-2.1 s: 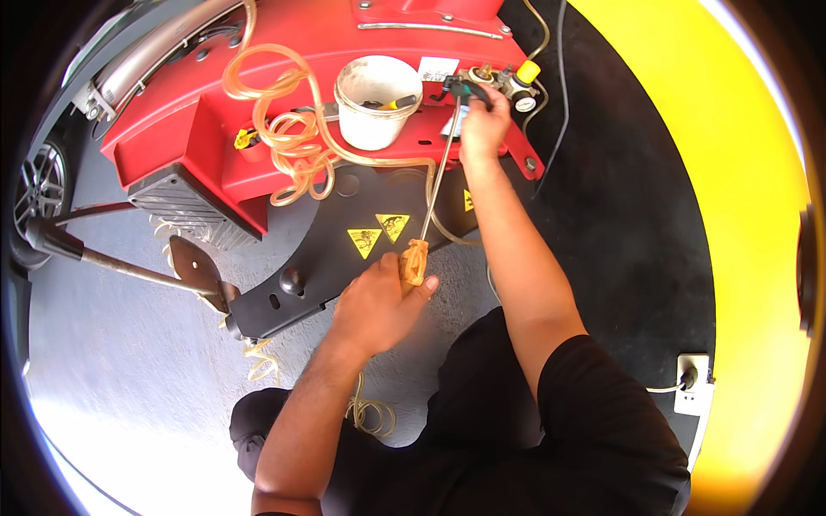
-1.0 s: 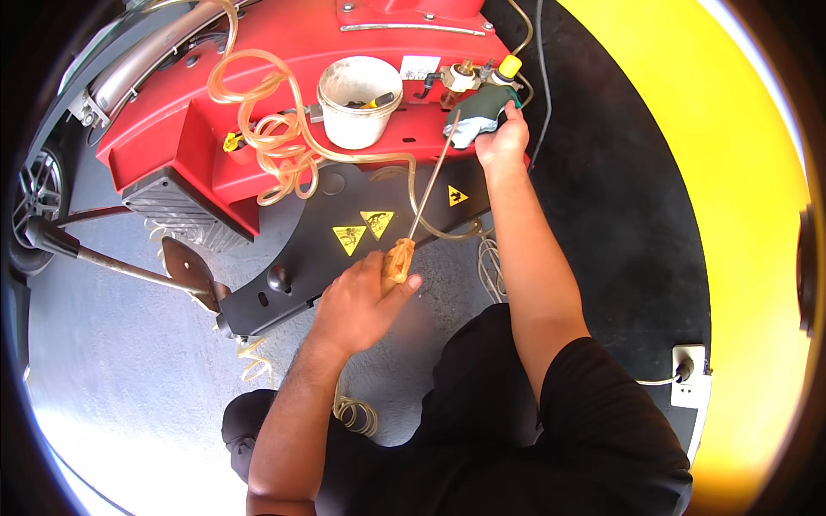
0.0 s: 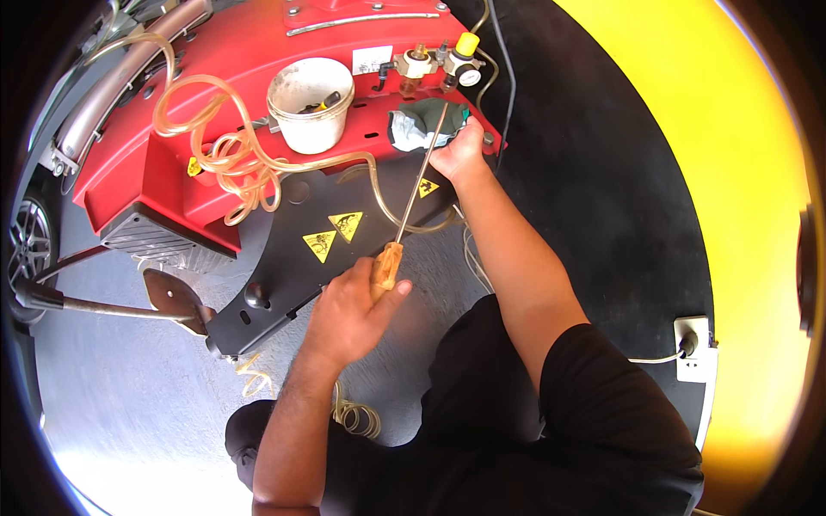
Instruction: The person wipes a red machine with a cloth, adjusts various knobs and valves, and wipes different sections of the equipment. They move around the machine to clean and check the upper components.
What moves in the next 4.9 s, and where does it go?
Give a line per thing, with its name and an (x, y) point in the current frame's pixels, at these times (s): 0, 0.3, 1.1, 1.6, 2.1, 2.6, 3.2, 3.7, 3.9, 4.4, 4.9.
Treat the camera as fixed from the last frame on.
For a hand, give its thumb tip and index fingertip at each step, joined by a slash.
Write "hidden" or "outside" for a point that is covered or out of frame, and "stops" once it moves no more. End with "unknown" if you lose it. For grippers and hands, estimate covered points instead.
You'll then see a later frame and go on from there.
green and black cloth: (426, 124) (446, 116) (463, 86) (458, 89) (463, 48) (493, 62) (495, 59) (495, 55) (499, 15) (457, 40) (371, 21)
long screwdriver with orange handle: (399, 237) (402, 244) (408, 255) (406, 252) (402, 249) (404, 248) (411, 246) (416, 244) (419, 242) (402, 235) (362, 221)
left hand: (408, 282)/(376, 278) (411, 287)/(381, 279) (416, 299)/(388, 284) (415, 297)/(386, 284) (410, 296)/(379, 276) (411, 294)/(379, 276) (414, 292)/(382, 277) (420, 292)/(385, 275) (421, 292)/(385, 272) (411, 284)/(377, 264) (376, 270)/(351, 257)
right hand: (458, 105)/(431, 98) (480, 109)/(460, 94) (476, 79)/(478, 72) (473, 78)/(467, 73) (459, 30)/(472, 41) (458, 43)/(467, 44) (464, 36)/(482, 39) (464, 16)/(477, 22) outside/(494, 0) (455, 34)/(460, 32) outside/(385, 2)

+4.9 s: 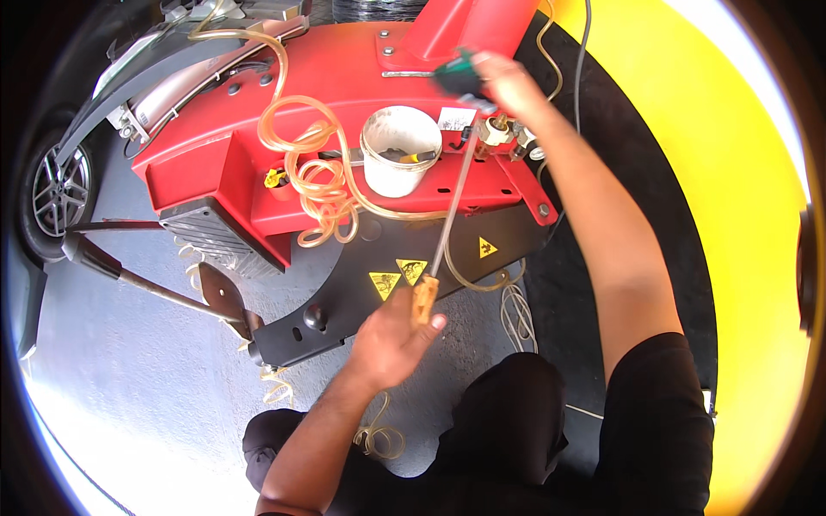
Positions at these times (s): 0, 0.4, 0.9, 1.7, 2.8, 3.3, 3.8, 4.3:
green and black cloth: (461, 79) (427, 96) (329, 110) (334, 89) (374, 37) (340, 79) (331, 76) (323, 75)
long screwdriver with orange handle: (434, 271) (372, 261) (336, 268) (370, 250) (360, 279) (368, 278) (356, 243) (352, 235)
left hand: (440, 317)/(415, 301) (398, 306)/(371, 292) (376, 311)/(346, 303) (407, 302)/(353, 299) (397, 331)/(340, 322) (404, 337)/(341, 318) (388, 299)/(324, 283) (383, 282)/(328, 276)
right hand: (483, 59)/(475, 63) (430, 118)/(424, 99) (326, 127)/(315, 109) (337, 78)/(334, 52) (382, 27)/(374, 34) (323, 102)/(328, 74) (302, 78)/(308, 58) (334, 78)/(323, 67)

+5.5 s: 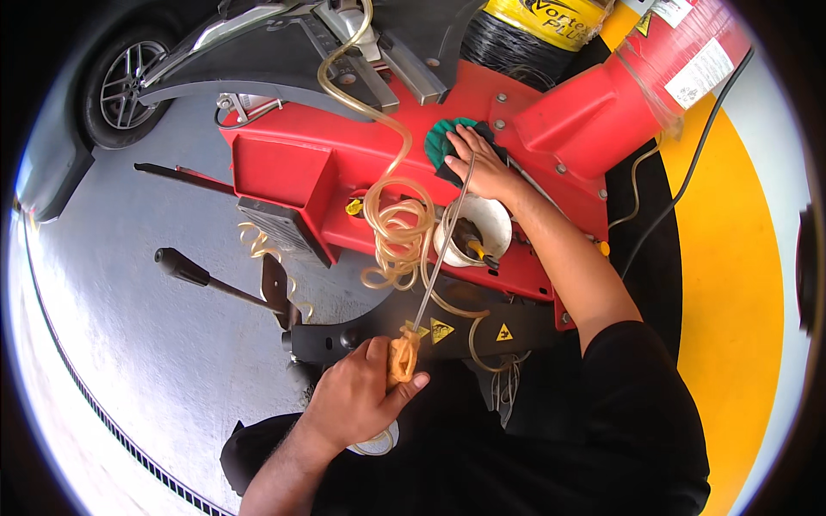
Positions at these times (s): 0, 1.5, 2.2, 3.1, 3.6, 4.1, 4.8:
green and black cloth: (453, 142) (465, 141) (554, 184) (581, 202) (486, 131) (536, 165) (586, 184)
long screwdriver with orange handle: (416, 326) (414, 338) (411, 349) (425, 348) (413, 305) (451, 310) (442, 324)
silver metal rod: (536, 187) (433, 112) (440, 124) stops
left hand: (424, 379)/(386, 354) (421, 385)/(387, 350) (418, 397)/(390, 360) (428, 391)/(408, 355) (419, 351)/(399, 322) (448, 353)/(423, 328) (440, 371)/(418, 336)
right hand: (446, 160)/(449, 134) (475, 151)/(466, 141) (554, 193)/(560, 185) (595, 199)/(595, 203) (490, 138)/(485, 130) (550, 179)/(546, 169) (590, 197)/(593, 194)

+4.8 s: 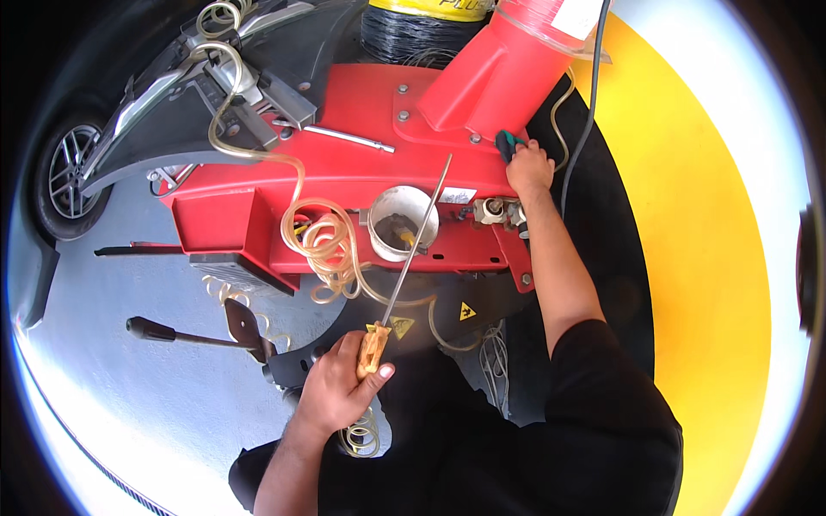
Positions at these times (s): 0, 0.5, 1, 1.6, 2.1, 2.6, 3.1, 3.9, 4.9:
green and black cloth: (508, 144) (516, 133) (541, 105) (513, 44) (512, 44) (432, 96) (469, 49) (557, 48) (454, 144)
long screwdriver with orange handle: (385, 321) (393, 321) (384, 328) (386, 328) (398, 324) (381, 320) (381, 331) (390, 328) (398, 377)
left hand: (393, 365)/(368, 338) (399, 367)/(374, 342) (391, 373)/(362, 349) (395, 375)/(363, 346) (405, 367)/(371, 338) (388, 364)/(359, 337) (389, 377)/(358, 346) (396, 378)/(367, 347) (408, 418)/(372, 390)
right hand: (515, 156)/(518, 152) (517, 137)/(522, 129) (559, 101)/(559, 96) (492, 73)/(506, 35) (496, 71)/(499, 34) (413, 128)/(413, 108) (441, 79)/(450, 52) (554, 33)/(573, 42) (434, 167)/(447, 145)

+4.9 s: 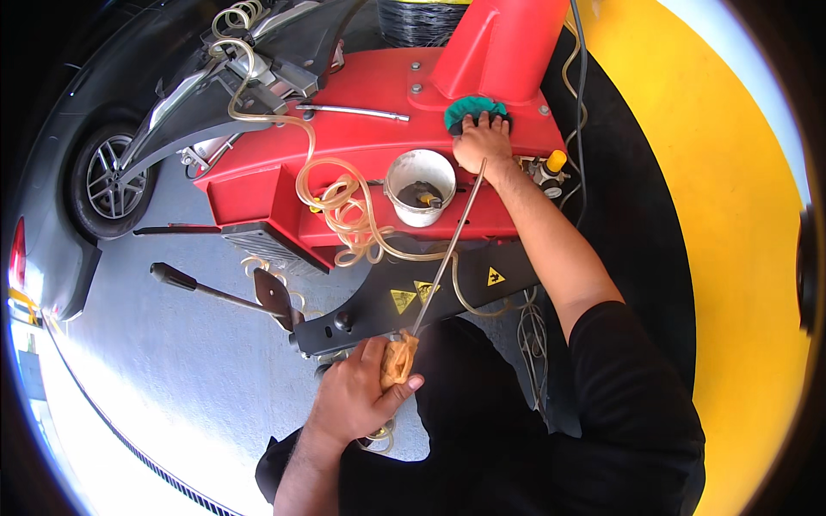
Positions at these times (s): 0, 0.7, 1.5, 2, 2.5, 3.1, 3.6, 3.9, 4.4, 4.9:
green and black cloth: (476, 114) (431, 131) (375, 132) (357, 126) (245, 165) (245, 185) (247, 191) (246, 183) (284, 166) (280, 144)
long screwdriver with orange handle: (413, 332) (378, 322) (346, 300) (304, 338) (245, 339) (241, 331) (241, 320) (247, 311) (252, 308) (254, 301)
left hand: (420, 376)/(386, 346) (392, 362)/(361, 360) (367, 336)/(341, 348) (329, 381)/(304, 382) (266, 364)/(262, 391) (267, 356)/(256, 380) (264, 344)/(253, 367) (266, 335)/(256, 357) (275, 338)/(255, 353) (273, 333)/(252, 336)
right hand: (459, 136)/(470, 116) (418, 158)/(422, 156) (379, 153)/(370, 152) (353, 130)/(352, 132) (256, 202)/(234, 169) (242, 226)/(234, 201) (243, 225)/(244, 203) (240, 212)/(235, 192) (282, 189)/(285, 173) (270, 164)/(270, 143)

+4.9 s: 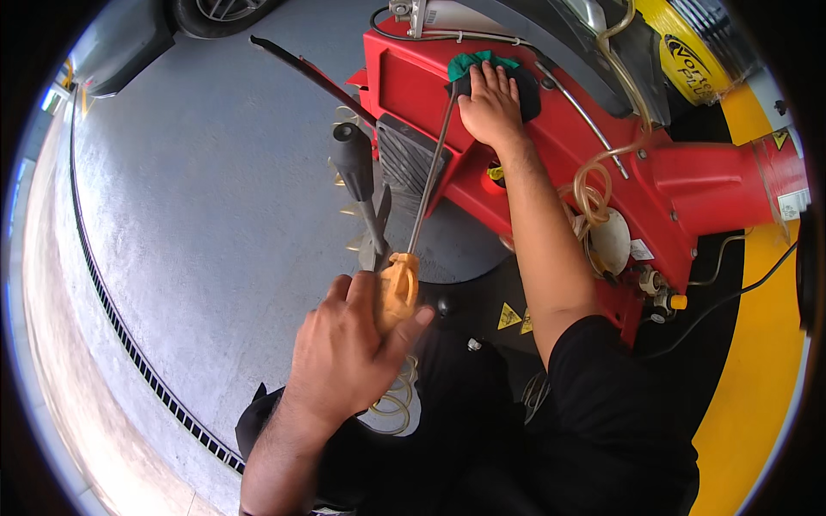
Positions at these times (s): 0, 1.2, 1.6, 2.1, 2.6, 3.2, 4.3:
green and black cloth: (492, 77) (469, 57) (527, 68) (532, 76) (548, 93) (527, 62) (505, 48)
long screwdriver with orange handle: (409, 253) (411, 239) (429, 247) (445, 250) (443, 262) (438, 263) (459, 251)
left hand: (424, 315)/(373, 289) (423, 295)/(374, 284) (440, 303)/(388, 281) (450, 310)/(397, 281) (447, 324)/(394, 289) (440, 325)/(388, 295) (464, 316)/(407, 291)
right hand: (468, 88)/(478, 67) (434, 66)/(463, 47) (482, 60)/(520, 45) (488, 80)/(523, 64) (538, 79)/(561, 81) (520, 68)/(554, 53) (512, 54)/(509, 46)

